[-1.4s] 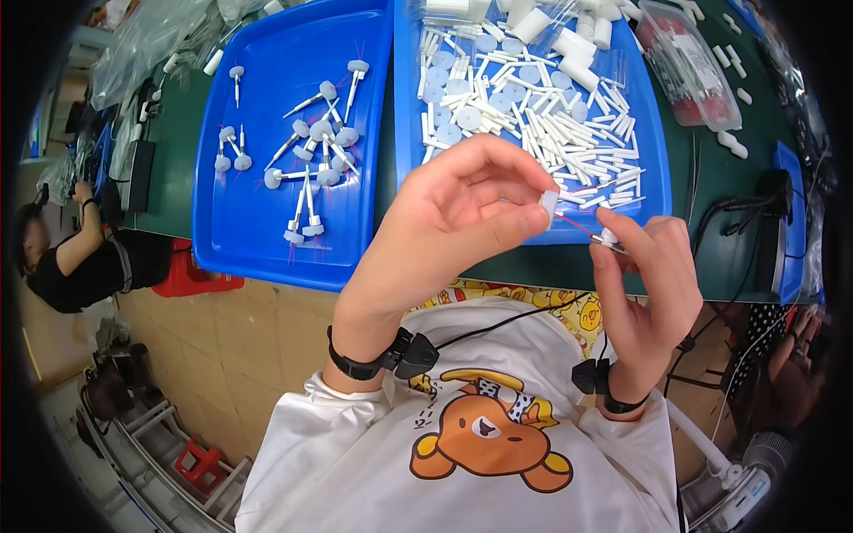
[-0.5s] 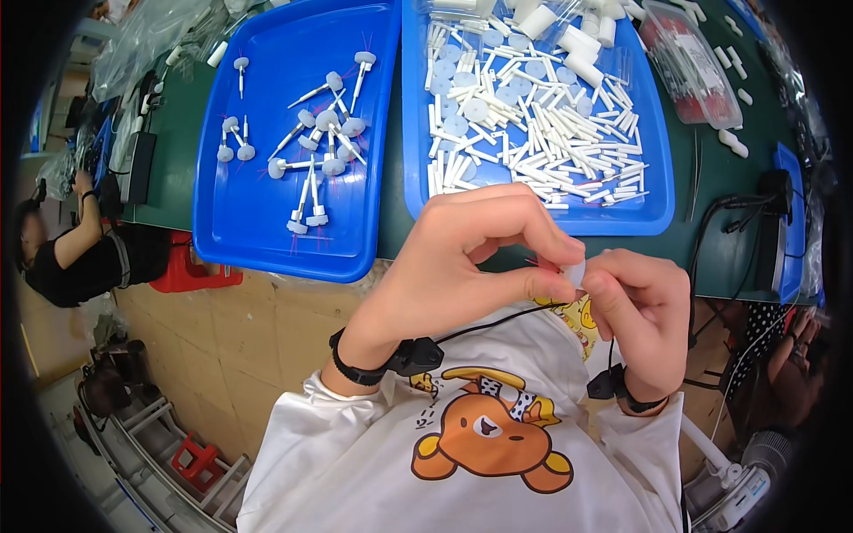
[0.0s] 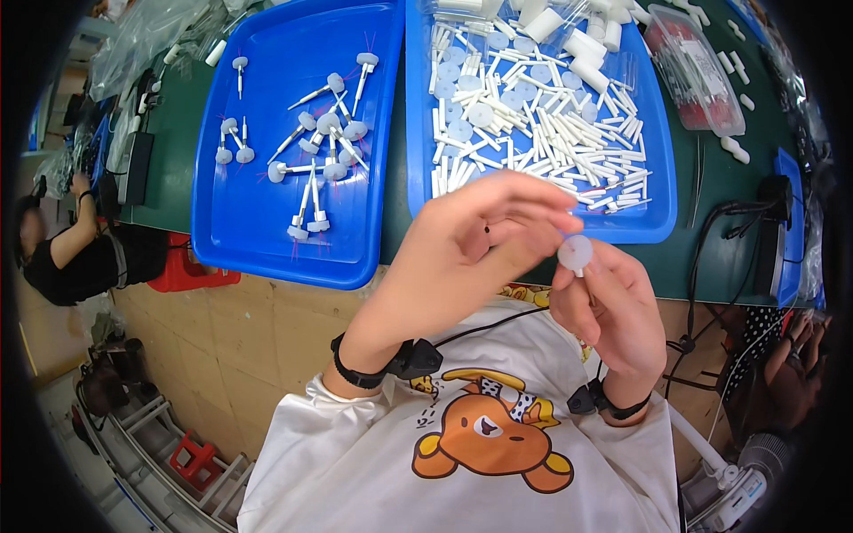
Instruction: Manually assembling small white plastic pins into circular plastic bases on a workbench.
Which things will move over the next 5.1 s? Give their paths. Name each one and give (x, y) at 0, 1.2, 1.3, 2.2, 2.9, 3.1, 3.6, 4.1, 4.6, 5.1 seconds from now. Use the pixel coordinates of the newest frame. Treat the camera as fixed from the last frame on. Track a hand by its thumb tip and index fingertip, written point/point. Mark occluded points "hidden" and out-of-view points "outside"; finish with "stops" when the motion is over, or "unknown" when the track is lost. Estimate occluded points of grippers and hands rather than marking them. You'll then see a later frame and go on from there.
round pale plastic base: (576, 252) (639, 251) (638, 250) (641, 254) (643, 251) (655, 241) (678, 239) (683, 268) (705, 251) (703, 248)
white pin with red wires: (578, 270) (633, 270) (632, 270) (634, 275) (637, 272) (649, 262) (667, 257) (652, 295) (666, 244) (664, 241)
left hand: (540, 241)/(558, 199) (315, 152)/(521, 75) (313, 154)/(519, 74) (299, 259)/(601, 244) (453, 205)/(551, 200) (435, 197)/(519, 174) (477, 206)/(488, 186) (510, 202)/(507, 192) (525, 233)/(542, 218) (531, 246)/(548, 225)
right hand: (592, 250)/(553, 279) (647, 261)/(607, 265) (647, 263)/(607, 265) (650, 265)/(609, 258) (657, 259)/(615, 262) (668, 253)/(630, 257) (682, 259)/(647, 251) (661, 304)/(639, 275) (661, 260)/(655, 229) (659, 254)/(651, 226)

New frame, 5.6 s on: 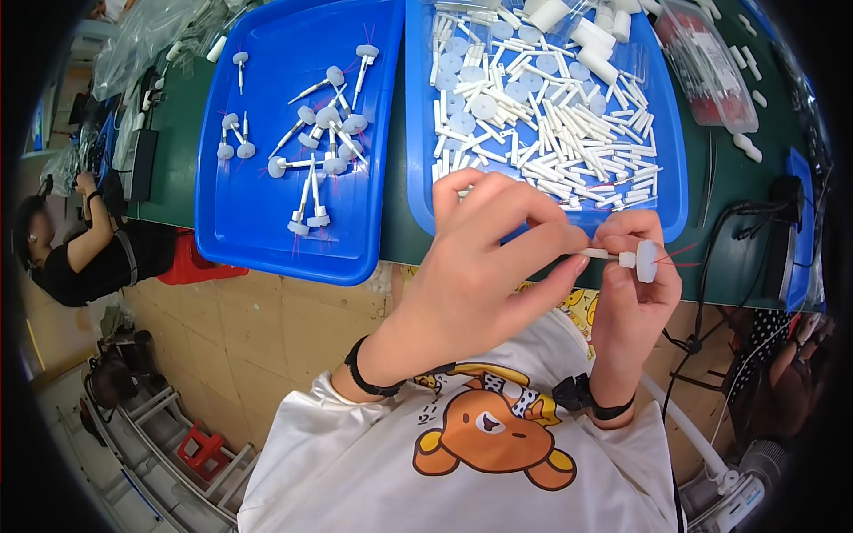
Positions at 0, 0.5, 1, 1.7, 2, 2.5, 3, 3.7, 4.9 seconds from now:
round pale plastic base: (646, 260) (643, 247) (631, 252) (532, 250) (315, 173) (317, 174) (320, 174) hidden hidden
white pin with red wires: (621, 259) (619, 248) (606, 248) (510, 247) (302, 194) (305, 199) (309, 204) hidden hidden
small white tube sleeve: (594, 253) (596, 247) (583, 246) (361, 213) (295, 206) (300, 211) (305, 215) hidden hidden
white pin with red wires: hidden hidden hidden hidden hidden hidden (600, 169) (654, 175) (645, 171)
left hand: (558, 260)/(569, 246) (563, 260)/(577, 244) (558, 259)/(564, 242) (473, 255)/(480, 247) (299, 207)/(293, 198) (396, 189)/(390, 169) (515, 161)/(518, 130) (592, 159)/(595, 125) (595, 161)/(618, 135)
right hand: (591, 271)/(609, 243) (603, 267)/(618, 206) (594, 277)/(605, 223) (525, 297)/(523, 256) (521, 289)/(519, 267) (623, 193)/(621, 176) (615, 177)/(622, 167) (653, 184)/(661, 168) (643, 179)/(649, 163)

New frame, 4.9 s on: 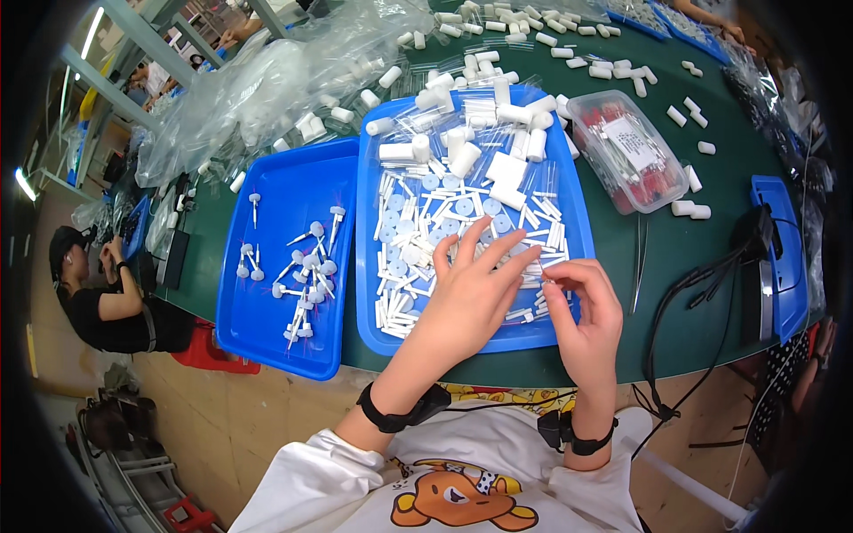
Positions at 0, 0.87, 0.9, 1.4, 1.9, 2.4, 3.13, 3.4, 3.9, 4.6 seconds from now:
round pale plastic base: hidden (508, 257) (507, 257) (508, 260) (508, 259) (521, 272) (538, 325) (545, 352) (539, 383) (474, 399)
white pin with red wires: (548, 280) (522, 267) (522, 267) (524, 266) (525, 267) (538, 277) (560, 334) (573, 363) (557, 375) (484, 387)
left hand: (512, 279)/(530, 253) (501, 273)/(513, 241) (500, 272)/(513, 240) (502, 276)/(515, 245) (510, 276)/(518, 244) (519, 290)/(533, 257) (535, 344)/(554, 307) (539, 372)/(554, 328) (533, 398)/(545, 369) (469, 413)/(466, 391)
right hand: (547, 287)/(551, 272) (530, 288)/(531, 271) (530, 288)/(531, 271) (536, 286)/(534, 267) (535, 288)/(533, 269) (555, 303)/(552, 278) (565, 349)/(581, 338) (564, 363)/(583, 343) (555, 387)/(573, 367) (494, 398)/(488, 391)

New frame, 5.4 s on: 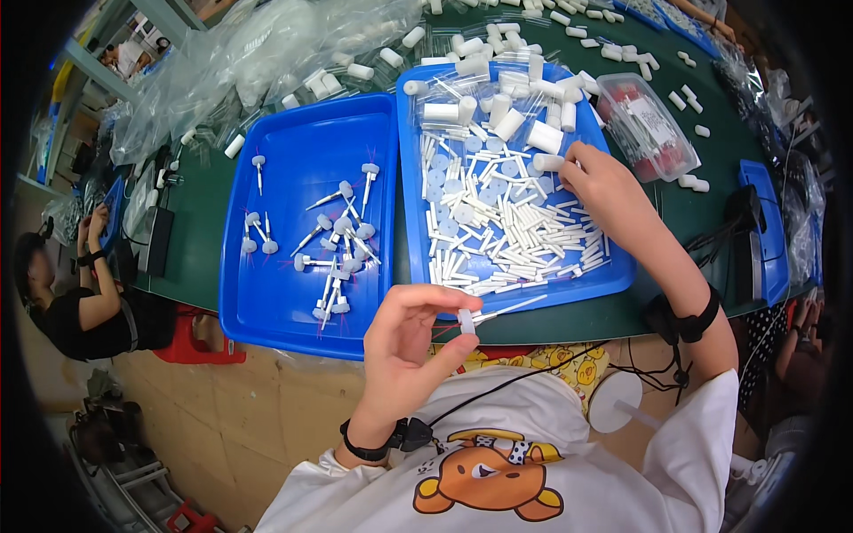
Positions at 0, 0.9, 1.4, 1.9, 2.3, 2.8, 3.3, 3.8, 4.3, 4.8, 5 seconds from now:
round pale plastic base: (465, 321) (472, 319) (474, 323) (507, 333) (513, 323) (518, 327) (514, 336) (511, 345) (476, 345) (307, 296) hidden
white pin with red wires: (493, 313) (502, 306) (506, 312) (529, 325) (531, 317) (536, 324) (534, 333) (529, 340) (491, 345) (319, 280) hidden
small white tube sleeve: hidden (566, 293) (564, 305) (551, 322) (548, 318) (552, 320) (564, 327) (555, 336) (500, 348) hidden hidden
left hand: (473, 345)/(456, 303) (474, 336)/(475, 303) (475, 338)/(479, 308) (502, 345)/(514, 328) (512, 345)/(516, 306) (514, 348)/(517, 310) (511, 360)/(508, 316) (505, 360)/(506, 330) (475, 355)/(477, 327) (313, 309)/(297, 295) (345, 299)/(324, 280)
right hand: (578, 187)/(570, 175) (560, 307)/(568, 288) (562, 313)/(569, 295) (550, 334)/(554, 315) (548, 331)/(553, 314) (552, 325)/(555, 312) (546, 339)/(548, 326) (536, 346)/(535, 332) (500, 359)/(500, 342) (640, 197)/(650, 163) (657, 181)/(663, 162)

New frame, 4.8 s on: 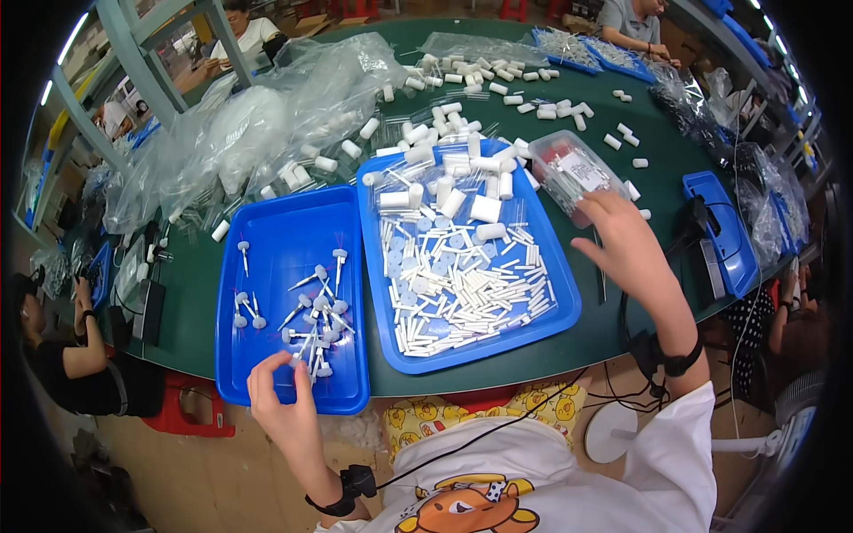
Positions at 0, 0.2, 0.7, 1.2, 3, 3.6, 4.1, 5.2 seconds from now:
clear plastic box of red-wired pins: (576, 179) (583, 179) (596, 199) (493, 353) (490, 378) (389, 403) (371, 408) (333, 425)
clear plastic lid with white label: (580, 171) (587, 171) (600, 190) (499, 341) (558, 204) (557, 243) (529, 268) (386, 331)
left hand: (302, 372)/(287, 361) (329, 362)/(310, 346) (568, 366)/(560, 292) (506, 405)/(515, 354) (516, 393)/(533, 333) (361, 410)/(407, 350) (341, 403)/(388, 347) (316, 425)/(355, 356)
right hand: (577, 243)/(580, 212) (597, 224)/(600, 205) (665, 215)/(658, 211) (547, 429)/(556, 395) (660, 166)/(639, 180) (659, 230)/(630, 221) (629, 269)/(597, 249) (551, 432)/(556, 427)

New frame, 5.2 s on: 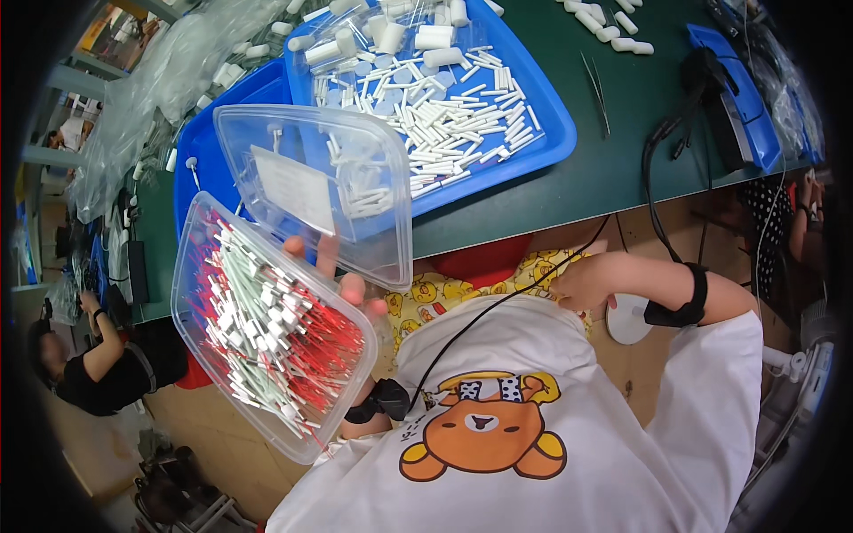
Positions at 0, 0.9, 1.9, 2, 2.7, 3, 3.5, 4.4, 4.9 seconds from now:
clear plastic box of red-wired pins: (272, 326) (314, 308) (370, 259) (366, 252) (263, 265) (236, 267) (241, 265) (272, 311) (429, 199)
clear plastic lid with white label: (312, 195) (327, 179) (364, 135) (365, 25) hidden hidden hidden hidden hidden
left hand: (258, 330)/(285, 235) (306, 343)/(321, 284) (346, 228)/(367, 179) (335, 216)/(358, 167) (223, 199)/(241, 152) (204, 204)/(221, 161) (206, 211)/(219, 170) (308, 292)/(286, 201) (463, 302)/(417, 218)
right hand: (563, 308)/(570, 302) (513, 380)/(517, 357) (470, 84)/(468, 97) outside/(494, 1) unknown

